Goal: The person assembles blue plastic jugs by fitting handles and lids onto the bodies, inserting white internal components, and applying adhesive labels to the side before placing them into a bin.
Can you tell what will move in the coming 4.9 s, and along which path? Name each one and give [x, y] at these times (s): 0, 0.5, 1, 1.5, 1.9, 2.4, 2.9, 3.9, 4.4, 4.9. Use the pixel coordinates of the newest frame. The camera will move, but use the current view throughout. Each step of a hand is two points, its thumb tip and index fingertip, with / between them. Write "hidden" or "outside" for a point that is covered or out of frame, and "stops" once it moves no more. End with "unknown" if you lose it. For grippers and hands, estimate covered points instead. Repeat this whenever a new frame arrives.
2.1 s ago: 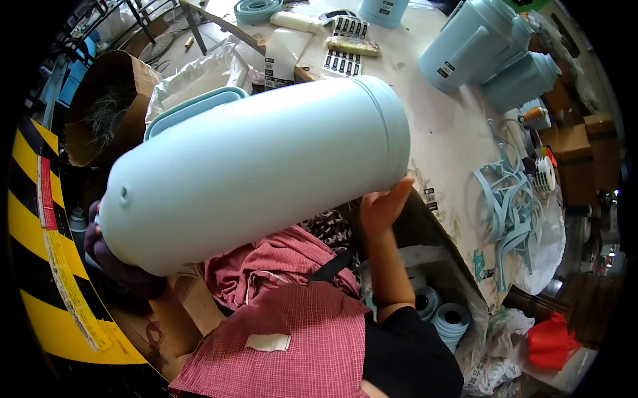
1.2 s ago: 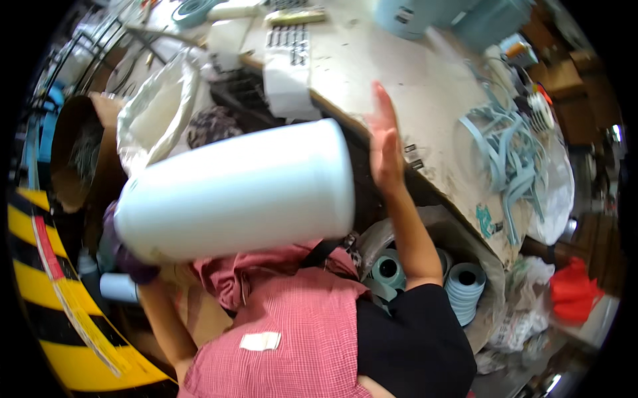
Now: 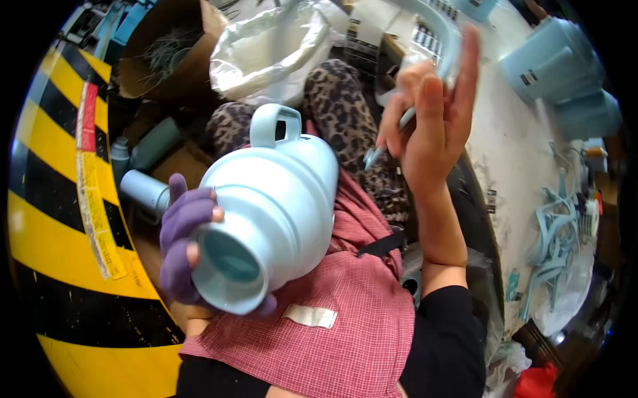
light blue plastic jug: [274, 209] [206, 202] [310, 244] [323, 236] [309, 169] [563, 123] [545, 39] [520, 9] stops
light blue plastic jug: [146, 191] [146, 191] [146, 191] [146, 191] [146, 191] [146, 191] [146, 191] [146, 191] [146, 191] [147, 176]
light blue U-shaped handle: [414, 15] [265, 52] [258, 101] [278, 111] outside [523, 93] [526, 38] hidden hidden hidden
light blue round base cap: hidden hidden hidden hidden hidden [488, 121] [518, 61] hidden hidden hidden
strip of black labels: [365, 35] [365, 35] [365, 35] [365, 35] [365, 35] [365, 35] [365, 35] [387, 52] [344, 40] [344, 40]
thin plastic sprue: hidden hidden hidden hidden hidden hidden hidden [175, 195] [175, 195] [185, 210]
left hand: [276, 308]/[184, 242] [288, 338]/[180, 244] [252, 212]/[251, 191] [263, 191]/[262, 152] [191, 103]/[188, 81] [226, 155]/[218, 138] [232, 113]/[233, 100] [388, 53]/[393, 67] [231, 109]/[233, 96] [130, 178]/[119, 180]
right hand: [434, 91]/[451, 43] [368, 70]/[351, 41] [364, 153]/[384, 81] [379, 140]/[378, 95] [401, 69]/[345, 50] [565, 191]/[572, 183] [540, 69]/[556, 78] [398, 3]/outside [416, 1]/outside unknown

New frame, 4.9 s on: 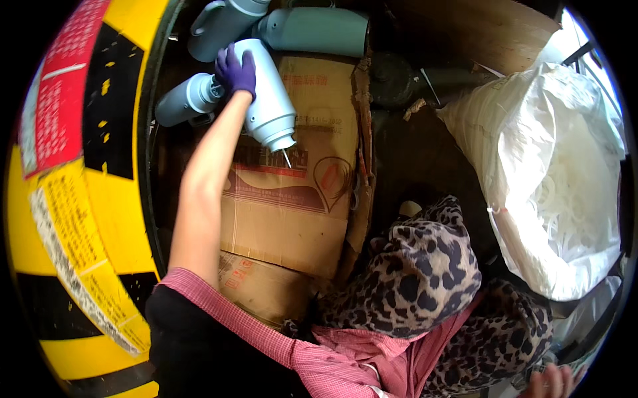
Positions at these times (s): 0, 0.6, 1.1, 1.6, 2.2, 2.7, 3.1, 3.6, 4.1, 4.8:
light blue plastic jug: [263, 95] [326, 152] [326, 152] [324, 197] [256, 250] outside outside hidden hidden hidden
light blue plastic jug: [225, 24] [235, 17] [252, 102] [283, 134] stops
light blue plastic jug: [187, 99] [187, 99] [189, 128] [217, 168] stops
thin plastic sprue: [287, 158] hidden hidden hidden [361, 117] [260, 374] outside hidden hidden hidden
left hand: [246, 55]/[228, 47] [228, 23]/[204, 13] [248, 139]/[243, 129] [337, 183]/[334, 153] [247, 238]/[269, 225] [289, 356]/[230, 330] outside unknown

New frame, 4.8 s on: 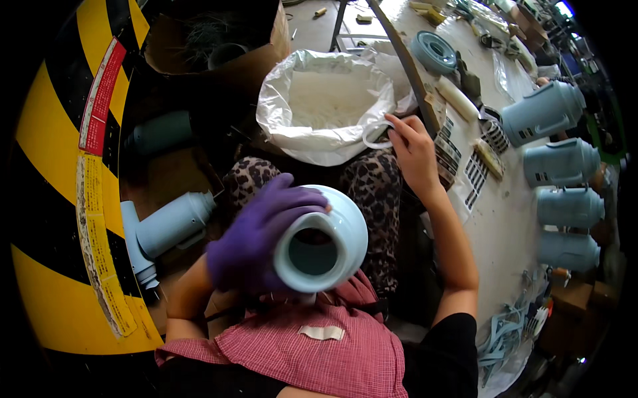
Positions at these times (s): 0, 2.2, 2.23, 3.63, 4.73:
light blue plastic jug: [321, 237] [287, 250] [295, 250] [326, 215] [324, 226]
black rectangular sticker: hidden hidden hidden [348, 283] [350, 297]
left hand: [309, 290]/[320, 209] [302, 294]/[293, 268] [283, 292]/[285, 252] [322, 280]/[318, 268] [298, 128]/[308, 128]
right hand: [390, 131]/[385, 116] [391, 235]/[378, 224] [412, 208]/[400, 196] [358, 279]/[361, 262] [469, 187]/[474, 179]

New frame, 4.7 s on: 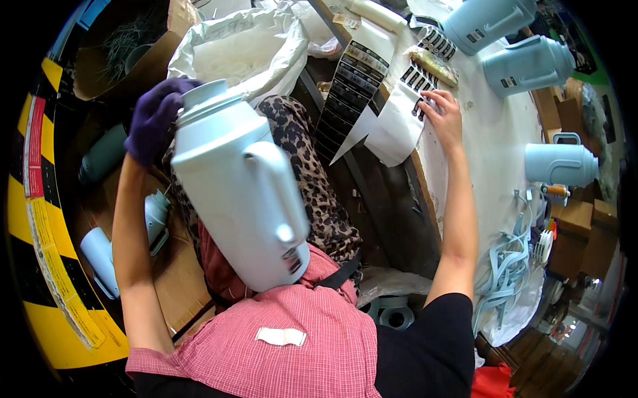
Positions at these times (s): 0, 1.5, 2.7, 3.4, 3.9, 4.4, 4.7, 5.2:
light blue plastic jug: [242, 187] [230, 186] [217, 184] [301, 169] [366, 202] [309, 224] [351, 222] [229, 219]
light blue round base cap: hidden hidden [396, 316] [404, 323] [491, 283] [431, 203] [432, 245] [296, 261]
narrow black brand sticker: [423, 105] [237, 153] [169, 143] [185, 167] [256, 206] [245, 234] [231, 270] [185, 246]
left hand: [179, 96]/[193, 92] [219, 153]/[207, 158] [182, 88]/[199, 73] [203, 142]/[207, 120] [249, 175]/[260, 163] [102, 227]/[90, 184] [141, 181]/[136, 129] [103, 186]/[112, 126]
right hand: [421, 105]/[423, 94] [247, 151]/[254, 151] [372, 306]/[375, 309] [421, 326]/[424, 318] [448, 346]/[484, 304] [455, 219]/[424, 209] [466, 256]/[458, 194] [475, 309]/[479, 307]

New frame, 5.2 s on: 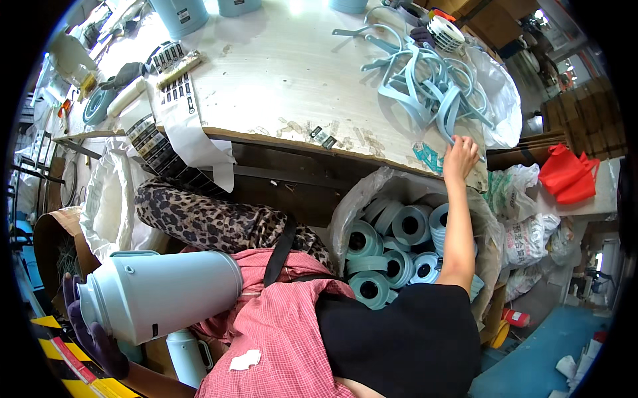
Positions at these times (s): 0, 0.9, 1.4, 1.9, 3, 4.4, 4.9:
light blue plastic jug: [161, 294] [151, 339] [156, 348] [205, 319] [229, 21] hidden hidden
light blue plastic jug: [187, 358] [187, 358] [187, 358] [187, 358] [187, 358] [183, 354] [163, 351]
light blue U-shaped handle: [454, 114] [74, 246] [108, 266] [112, 270] [202, 73] hidden hidden
light blue round base cap: [233, 279] hidden hidden hidden [231, 113] hidden hidden
thin plastic sprue: [170, 319] [170, 319] [170, 319] [170, 319] hidden [173, 353] [168, 353]
left hand: [87, 325]/[74, 300] [193, 357]/[130, 358] [168, 390]/[127, 379] [163, 337]/[155, 323] [137, 296]/[126, 291] [180, 342]/[162, 358] [177, 351]/[144, 357]
right hand: [452, 143]/[454, 137] [129, 249]/[110, 205] [141, 254]/[126, 223] [169, 238]/[147, 199] [285, 17]/[280, 9] [192, 243]/[188, 248] [170, 323]/[137, 333]

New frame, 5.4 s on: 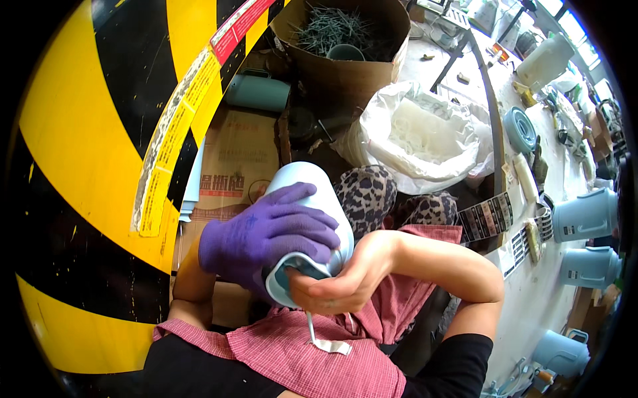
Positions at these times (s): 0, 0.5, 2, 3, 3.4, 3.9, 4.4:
light blue plastic jug: [307, 227] [372, 17] [419, 275] [408, 268] [414, 276] [408, 280] [386, 218]
white gasket ring: hidden hidden [439, 251] [414, 264] [414, 269] [406, 277] hidden
left hand: [293, 289]/[325, 252] [378, 56]/outside [419, 299]/[437, 216] [407, 285]/[396, 244] [415, 301]/[398, 249] [399, 307]/[393, 288] [401, 105]/[412, 112]
right hand: [314, 284]/[309, 278] [406, 133]/[411, 107] [460, 261]/[454, 227] [417, 288]/[420, 263] [420, 295]/[420, 287] [415, 304]/[412, 293] [506, 218]/[527, 212]

